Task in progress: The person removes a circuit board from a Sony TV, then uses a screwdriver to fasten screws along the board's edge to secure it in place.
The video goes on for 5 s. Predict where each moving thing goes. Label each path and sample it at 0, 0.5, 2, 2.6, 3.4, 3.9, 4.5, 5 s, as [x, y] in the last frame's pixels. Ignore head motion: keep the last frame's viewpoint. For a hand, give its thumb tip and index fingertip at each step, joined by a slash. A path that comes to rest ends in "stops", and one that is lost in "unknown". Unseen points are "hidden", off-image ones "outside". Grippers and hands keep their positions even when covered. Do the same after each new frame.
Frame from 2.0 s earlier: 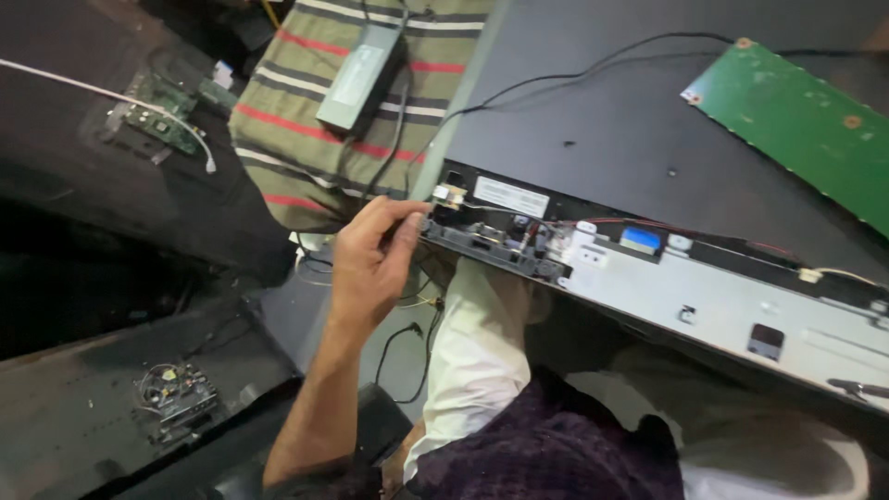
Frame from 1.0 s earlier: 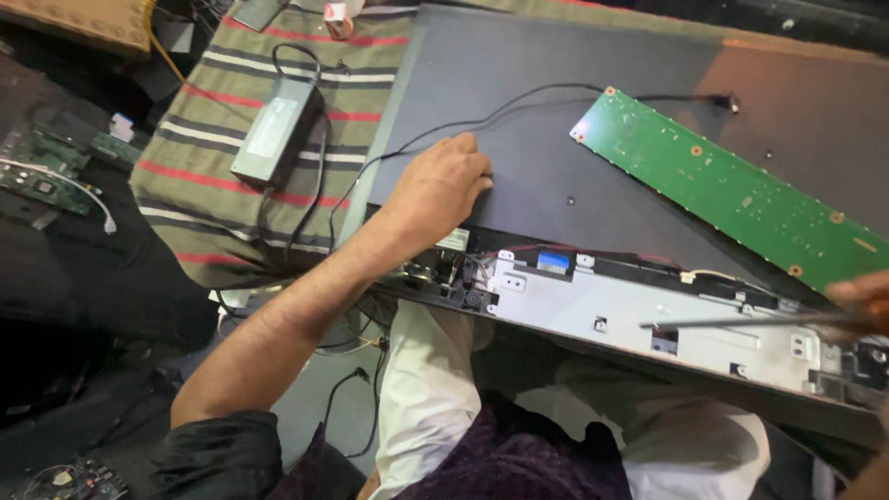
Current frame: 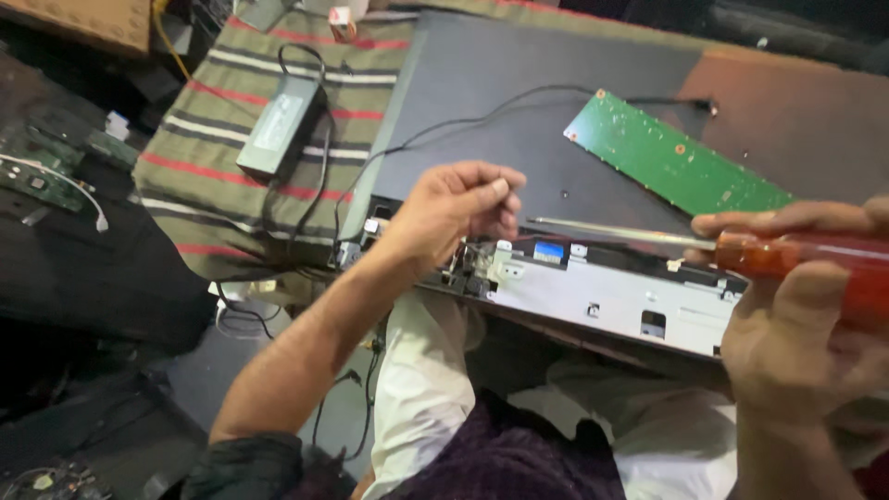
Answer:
orange-handled screwdriver: [722, 250] [730, 253] [602, 208] [574, 208] [554, 210] [559, 211] [550, 215] [559, 208]
small dark screw: hidden [524, 208] [515, 267] hidden hidden hidden hidden hidden
left hand: [498, 181]/[515, 181] [505, 195]/[523, 203] [482, 250]/[509, 217] [523, 265]/[529, 247] [534, 264]/[534, 252] [535, 268]/[537, 255] [536, 268]/[532, 258] [538, 261]/[536, 255]
right hand: [821, 272]/[850, 209] [825, 300]/[811, 237] [557, 239]/[555, 235] [539, 239]/[544, 228] [523, 241]/[518, 231] [525, 239]/[524, 229] [559, 204]/[562, 93] [555, 184]/[570, 107]

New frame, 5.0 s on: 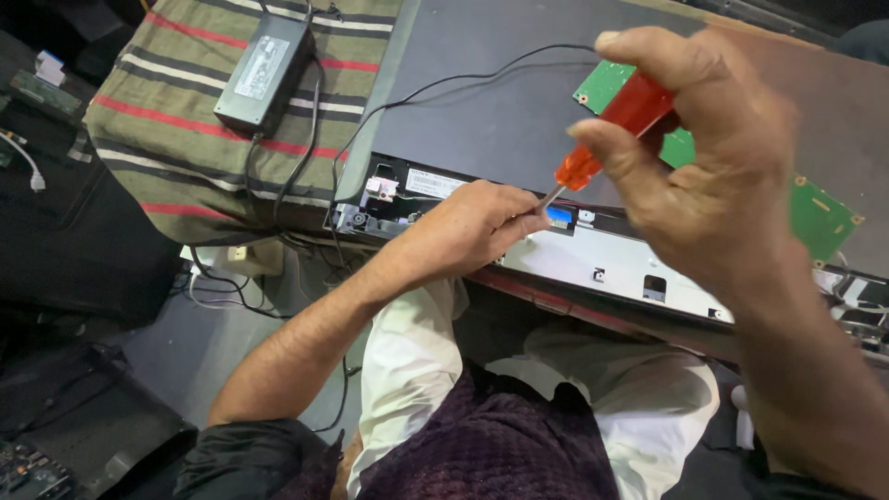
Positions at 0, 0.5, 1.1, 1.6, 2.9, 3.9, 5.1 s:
right hand: [585, 142]/[612, 57] [581, 142]/[607, 52] [583, 128]/[624, 44] [594, 138]/[593, 54] [596, 112]/[618, 39] [586, 134]/[592, 62] [574, 139]/[590, 92]

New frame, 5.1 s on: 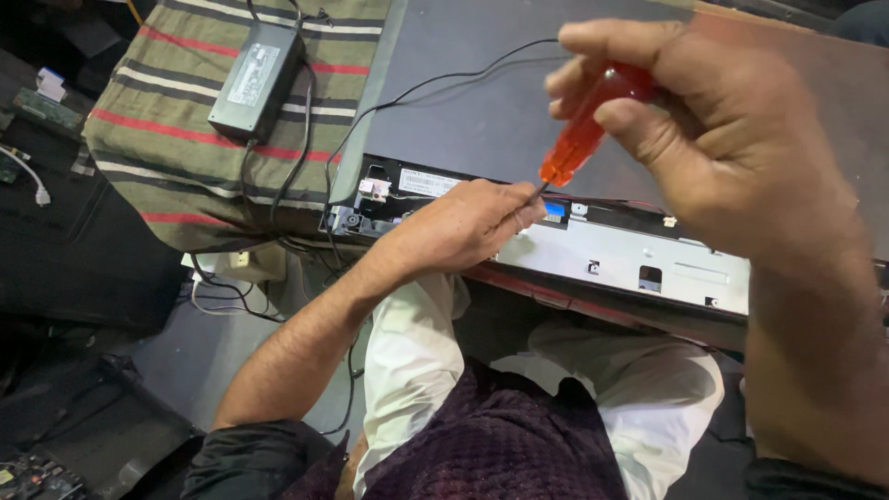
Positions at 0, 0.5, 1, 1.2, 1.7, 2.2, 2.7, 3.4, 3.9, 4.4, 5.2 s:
orange-handled screwdriver: [558, 167] [557, 166] [551, 164] [552, 163] [552, 164] [554, 156] [549, 155] [545, 153] [480, 27] [464, 63] [491, 72]
long green circuit board: [727, 150] [727, 150] [727, 150] [727, 150] [727, 150] [727, 150] [727, 150] [727, 150] [727, 150] [713, 148] [695, 261]
left hand: [539, 213]/[529, 212] [539, 215]/[524, 213] [539, 212]/[521, 212] [538, 213]/[519, 214] [536, 217]/[517, 214] [533, 217]/[518, 215] [532, 216]/[518, 213] [527, 210]/[520, 204] [444, 112]/[430, 131] [423, 108]/[400, 117] [474, 158]/[462, 165]
right hand: [559, 131]/[572, 84] [565, 114]/[582, 51] [556, 129]/[577, 92] [552, 161]/[546, 117] [542, 170]/[534, 136] [531, 161]/[543, 123] [535, 171]/[537, 135] [533, 175]/[527, 135] [722, 168]/[766, 111] [718, 193]/[746, 156] [737, 291]/[750, 268]

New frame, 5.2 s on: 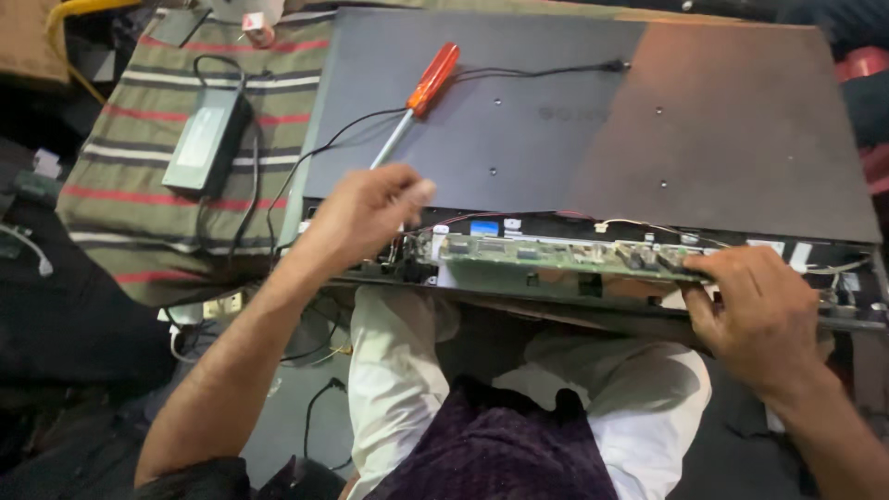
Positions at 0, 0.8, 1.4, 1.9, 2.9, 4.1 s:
long green circuit board: [597, 262] [570, 254] [559, 259] [550, 257] [544, 249] [547, 248]
left hand: [417, 185]/[411, 193] [445, 280]/[454, 235] [441, 281]/[453, 247] [432, 254]/[438, 238] [442, 270]/[442, 252] [444, 265]/[440, 256]
right hand: [693, 282]/[698, 258] [696, 292]/[702, 283] [684, 310]/[690, 272] [666, 307]/[673, 259] [662, 309]/[663, 260] [680, 317]/[680, 267]

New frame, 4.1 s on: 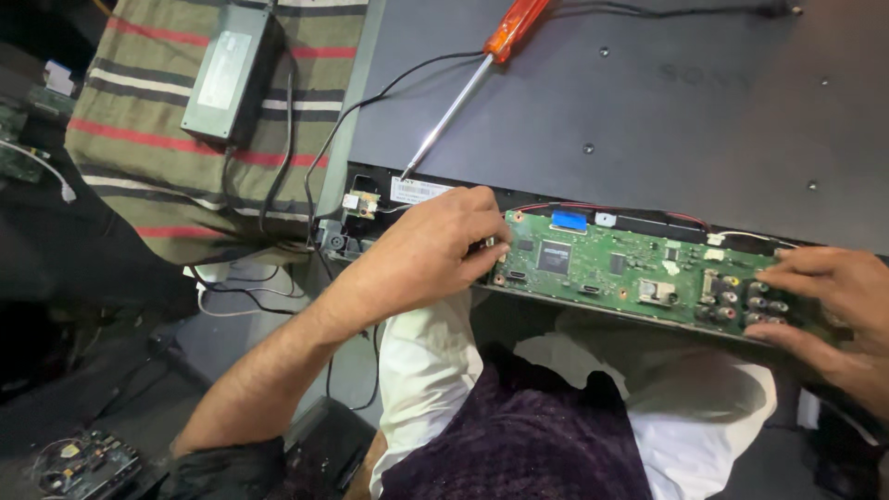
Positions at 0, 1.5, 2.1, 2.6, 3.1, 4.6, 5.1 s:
long green circuit board: [660, 275] [623, 284] [622, 284] [645, 282] [644, 283] [637, 284] [637, 285]
thin wire with white plug: [715, 239] [715, 239] [715, 239] [712, 239] [732, 229] [711, 247] [706, 248]
left hand: [504, 256]/[500, 245] [518, 289]/[516, 257] [577, 329]/[579, 296] [626, 300]/[630, 273] [631, 280]/[647, 243] [635, 240]/[644, 233] [637, 241]/[648, 231]
right hand: [760, 331]/[774, 276] [853, 340]/[852, 315] [819, 333]/[829, 313] [721, 262]/[725, 233] [733, 242]/[739, 229] [722, 264]/[712, 238] [724, 274]/[696, 238]

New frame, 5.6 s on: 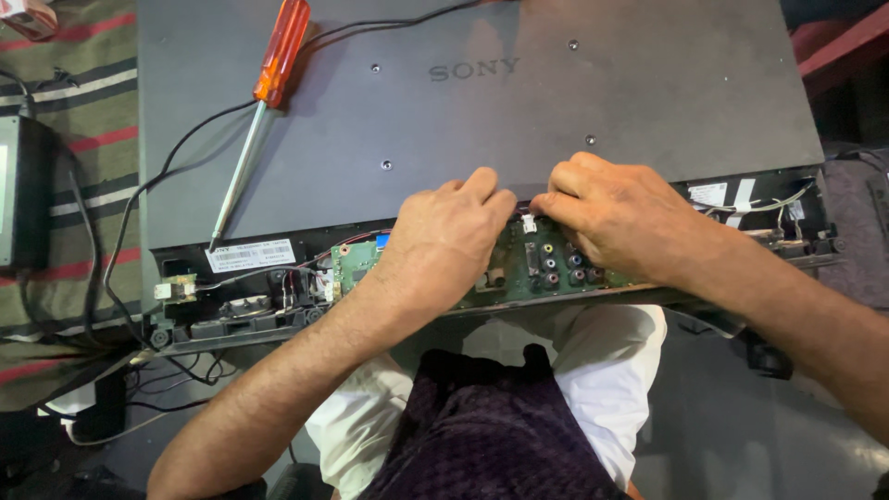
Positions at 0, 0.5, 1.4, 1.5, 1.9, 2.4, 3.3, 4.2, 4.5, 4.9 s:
orange-handled screwdriver: [267, 92] [267, 92] [267, 92] [267, 92] [267, 92] [267, 92] [267, 92] [300, 83] [326, 70] [332, 113]
long green circuit board: [500, 268] [498, 267] [501, 270] [499, 269] [502, 267] [507, 266] [511, 274] [491, 250] stops
left hand: [488, 225]/[494, 216] [484, 228]/[486, 218] [497, 230]/[493, 225] [494, 230]/[492, 225] [494, 229]/[499, 219] [497, 241]/[506, 218] [526, 231]/[510, 228] [287, 139]/[270, 136] [312, 145]/[297, 143] [319, 210]/[307, 200]
right hand: [566, 226]/[539, 205] [558, 222]/[534, 204] [553, 232]/[529, 211] [554, 234]/[528, 210] [563, 222]/[536, 202] [569, 215]/[541, 205] [546, 237]/[538, 210] [406, 158]/[414, 161] [350, 113]/[343, 128] [330, 153]/[322, 160]

